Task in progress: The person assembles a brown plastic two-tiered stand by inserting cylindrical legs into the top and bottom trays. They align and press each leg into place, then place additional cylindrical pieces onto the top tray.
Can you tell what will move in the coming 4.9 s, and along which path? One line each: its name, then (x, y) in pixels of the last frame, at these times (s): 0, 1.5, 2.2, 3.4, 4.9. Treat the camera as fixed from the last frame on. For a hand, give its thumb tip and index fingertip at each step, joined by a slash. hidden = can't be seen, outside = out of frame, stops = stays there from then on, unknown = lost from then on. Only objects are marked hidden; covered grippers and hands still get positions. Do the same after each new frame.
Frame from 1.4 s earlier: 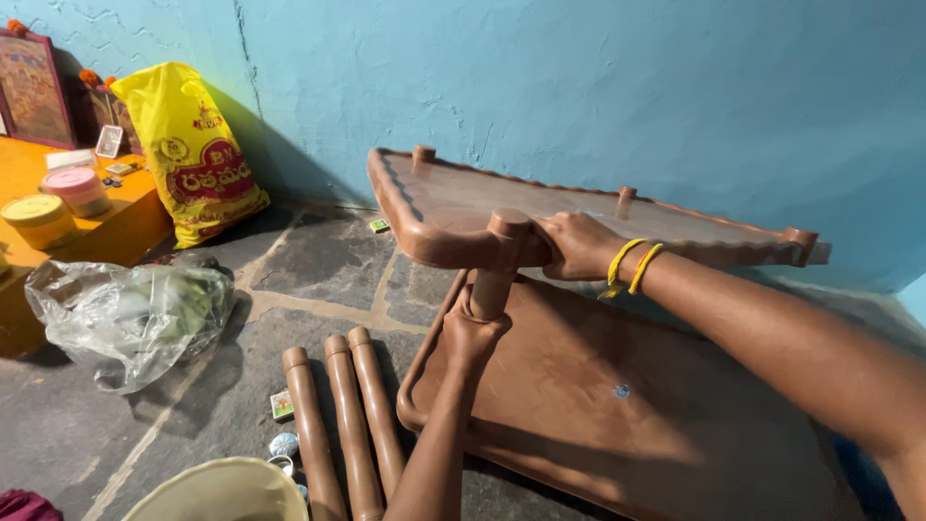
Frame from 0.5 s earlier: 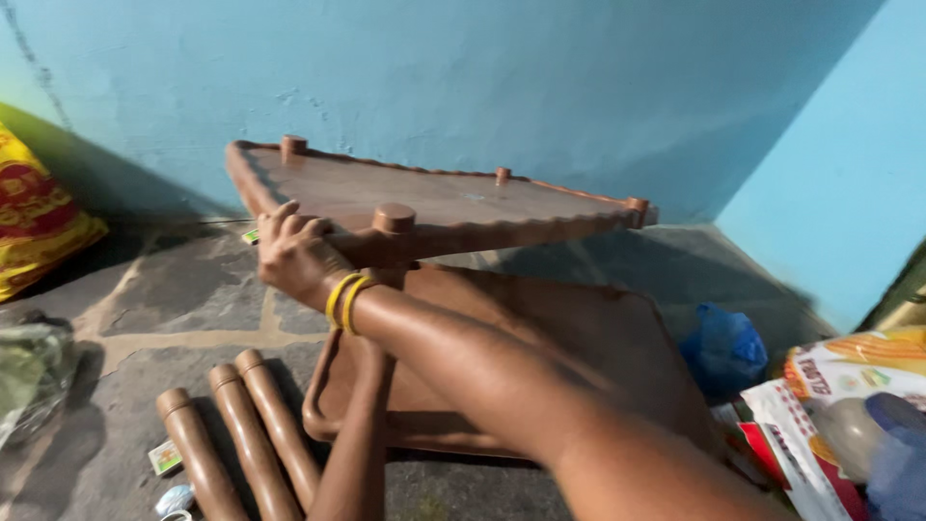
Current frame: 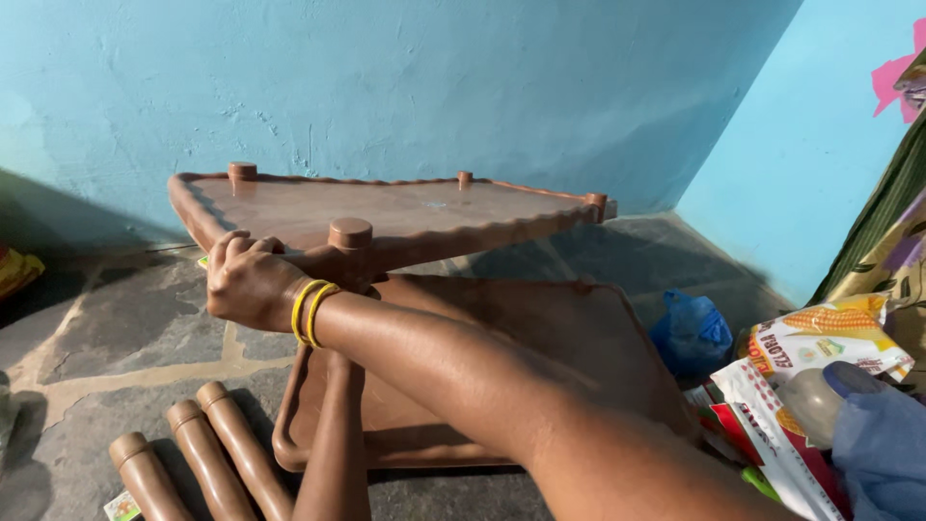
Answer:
brown plastic tray with corner sockets: (383, 214) (402, 206) (429, 207) (443, 193) (402, 206)
brown cylindrical plastic leg: hidden (347, 362) (340, 370) (348, 352) (364, 333)
left hand: (362, 307)/(345, 293) (331, 327)/(340, 286) (317, 255)/(350, 198) (298, 266)/(330, 190) (373, 460)/(324, 403)
right hand: (234, 269)/(240, 246) (359, 342)/(373, 299) (320, 332)/(332, 312) (324, 318)/(344, 301) (339, 342)/(351, 331)

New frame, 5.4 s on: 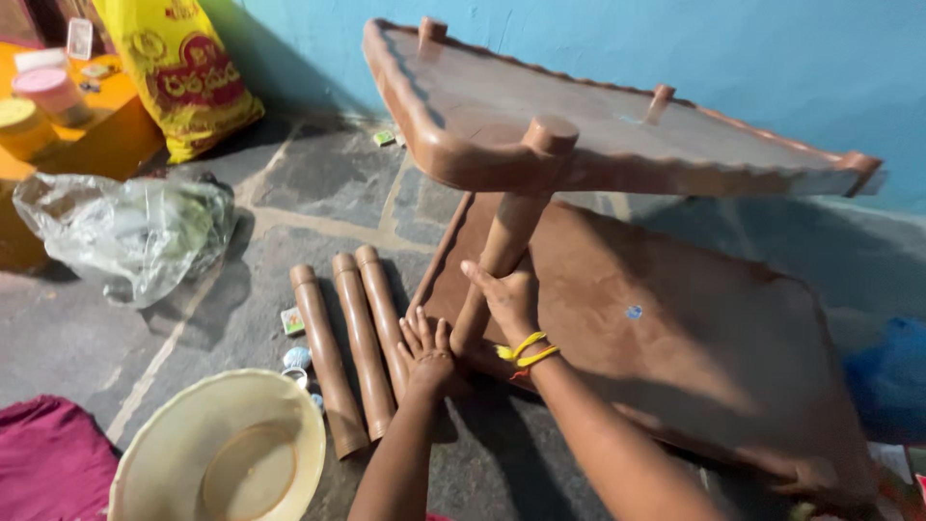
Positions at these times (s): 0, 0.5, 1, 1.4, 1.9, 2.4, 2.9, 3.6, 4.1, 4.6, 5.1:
brown plastic tray with corner sockets: (593, 127) (597, 135) (602, 139) (621, 137) (616, 148) (620, 129) (628, 144) (566, 151) (596, 139) (592, 143) (586, 142)
brown cylindrical plastic leg: (492, 275) (494, 281) (489, 297) (483, 292) (485, 286) (483, 295) (499, 286) (472, 326) (517, 215) (521, 217) (524, 219)
left hand: (469, 386)/(440, 320) (469, 395)/(439, 324) (445, 247)/(406, 201) (459, 182)/(524, 112) (466, 151)/(547, 97) (536, 184)/(551, 115) (549, 133)/(545, 105) (489, 251)/(473, 220) (488, 191)/(500, 175) (485, 212)/(489, 193) (487, 209)/(486, 187)
right hand: (465, 262)/(489, 249) (496, 216)/(516, 205) (486, 218)/(500, 204) (475, 215)/(496, 195) (486, 202)/(496, 197) (489, 204)/(503, 177) (490, 197)/(503, 192) (512, 199)/(517, 208) (420, 170)/(412, 122) (443, 150)/(451, 131) (425, 153)/(439, 112)

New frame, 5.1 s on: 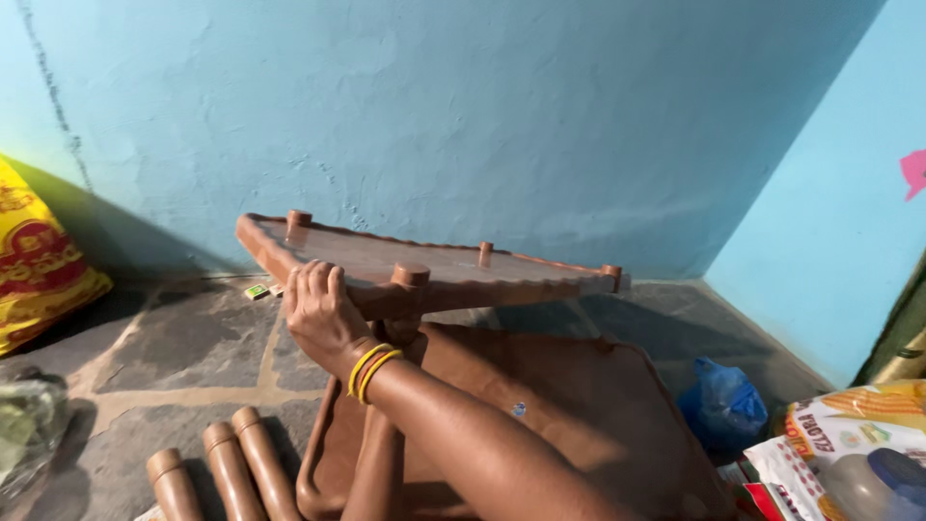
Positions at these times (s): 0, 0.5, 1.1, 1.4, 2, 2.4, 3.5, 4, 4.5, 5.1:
brown plastic tray with corner sockets: (431, 269) (422, 263) (428, 274) (436, 268) (471, 266) (483, 265) (476, 273) (468, 263) (470, 262) (443, 274)
brown cylindrical plastic leg: (401, 333) (390, 369) (375, 419) (367, 449) (383, 399) (384, 398) (382, 396) (383, 388) (378, 410) (372, 381)
left hand: (366, 332)/(362, 312) (375, 329)/(366, 309) (373, 329)/(355, 309) (367, 364)/(339, 332) (376, 301)/(421, 264) (369, 295)/(430, 263) (397, 268)/(421, 247) (383, 275)/(418, 242) (371, 291)/(382, 253) (413, 392)/(351, 348)
right hand: (298, 301)/(305, 266) (296, 282)/(302, 265) (280, 284)/(289, 270) (362, 330)/(379, 308) (364, 360)/(378, 345) (364, 360)/(378, 349) (363, 351)/(374, 344) (363, 357)/(364, 344) (361, 348)/(367, 340) (380, 327)/(390, 325)

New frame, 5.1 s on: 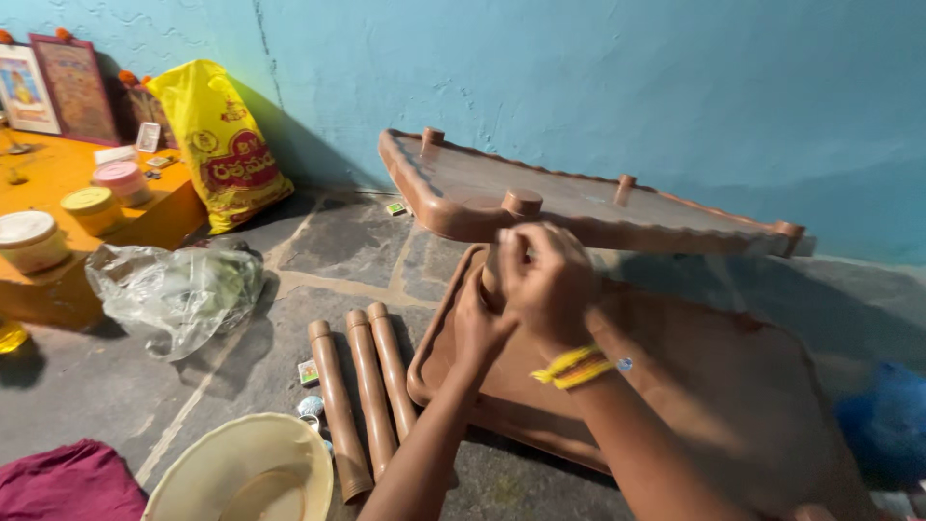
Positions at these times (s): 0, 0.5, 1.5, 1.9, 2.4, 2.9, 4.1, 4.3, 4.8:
brown plastic tray with corner sockets: (572, 200) (531, 201) (555, 189) (559, 204) (564, 194) (559, 190) (618, 190) stops
brown cylindrical plastic leg: (489, 289) (513, 253) hidden hidden (473, 333) hidden (498, 327) (496, 321) (499, 310)
left hand: (524, 307)/(474, 257) (527, 269)/(490, 237) (517, 265)/(496, 251) (526, 261)/(502, 246) (510, 245)/(500, 232) (509, 252)/(489, 241) (470, 231)/(493, 191) (472, 222)/(498, 199) (474, 221)/(500, 174)
right hand: (506, 234)/(515, 236) (437, 209)/(431, 176) (393, 202)/(383, 171) (422, 202)/(442, 193) (408, 203)/(423, 159) (408, 218)/(410, 159) (481, 266)/(500, 261) (483, 285)/(485, 274) (486, 266)/(498, 253)

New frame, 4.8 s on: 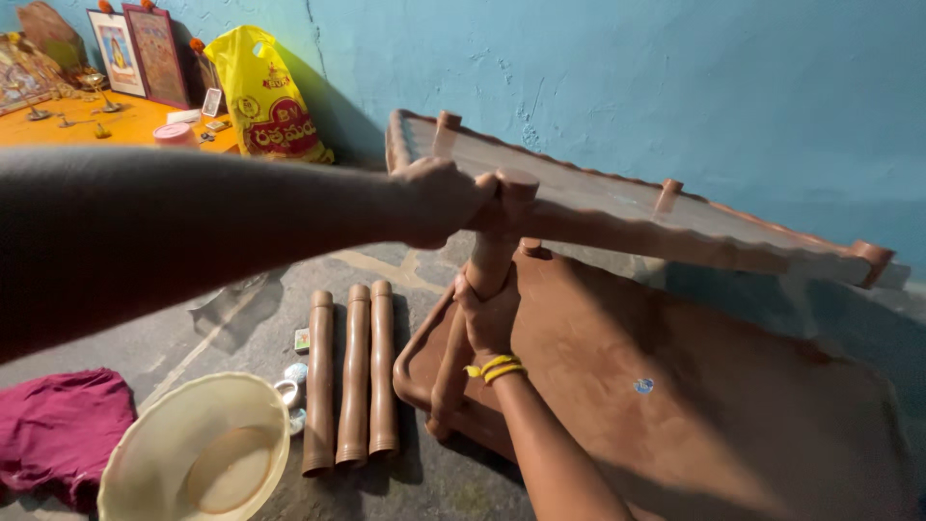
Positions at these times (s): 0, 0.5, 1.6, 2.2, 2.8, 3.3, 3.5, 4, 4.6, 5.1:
brown plastic tray with corner sockets: (615, 205) (620, 197) (615, 212) (623, 218) (599, 208) (584, 213) (580, 219) (551, 211) stops
brown cylindrical plastic leg: (469, 326) (463, 341) (476, 334) (472, 341) (471, 338) (471, 321) (456, 382) (503, 277) hidden hidden
left hand: (446, 225)/(483, 175) (457, 235)/(415, 157) (421, 171)/(420, 159) (467, 186)/(455, 176) (453, 189)/(459, 180) (493, 304)/(465, 259) (500, 243)/(501, 239) (498, 241)/(507, 240) (504, 272)/(481, 240) (509, 265)/(482, 235)
right hand: (460, 275)/(478, 263) (451, 287)/(475, 273) (465, 283)/(487, 278) (459, 287)/(475, 277) (461, 296)/(479, 276) (475, 328)/(480, 314) (493, 268)/(502, 271) (366, 236)/(362, 206) (394, 228)/(391, 215) (398, 214)/(387, 201)

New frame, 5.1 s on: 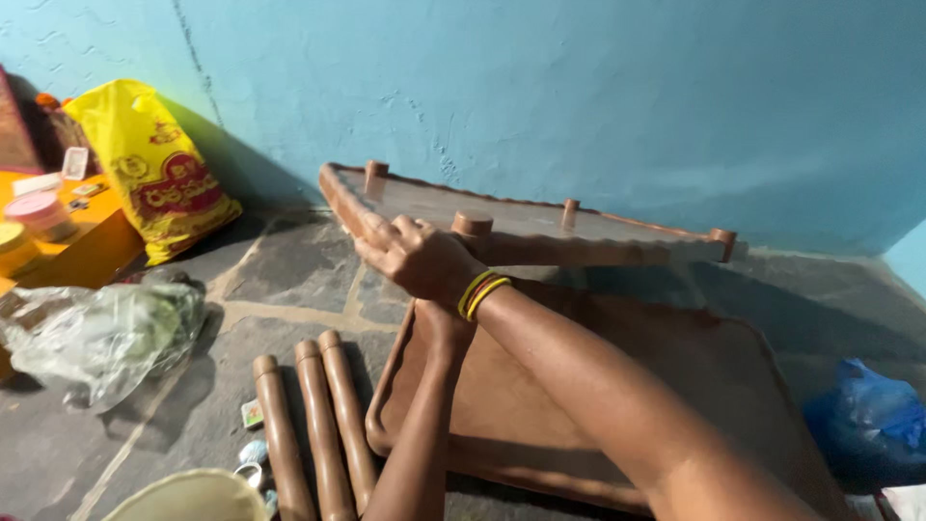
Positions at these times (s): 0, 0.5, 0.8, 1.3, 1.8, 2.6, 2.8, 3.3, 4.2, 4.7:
brown plastic tray with corner sockets: (514, 221) (516, 217) (544, 225) (554, 223) (561, 232) (559, 223) (555, 206) (557, 245) (568, 239) (551, 225)
brown cylindrical plastic leg: hidden (438, 374) (439, 376) (442, 368) (444, 351) (436, 349) (439, 348) (436, 360) (428, 361) (418, 358)
left hand: (471, 275)/(442, 252) (471, 302)/(451, 270) (468, 295)/(450, 256) (463, 269)/(484, 208) (475, 241)/(491, 203) (469, 252)/(484, 208) (457, 253)/(451, 199) (448, 227)/(421, 232) (446, 219)/(425, 212) (420, 291)/(397, 256)
right hand: (378, 245)/(366, 235) (472, 328)/(482, 299) (432, 312)/(452, 288) (424, 306)/(435, 291) (431, 295)/(441, 286) (419, 307)/(429, 289) (439, 282)/(444, 258) (428, 257)/(436, 254) (416, 265)/(430, 252) (408, 296)/(419, 275)

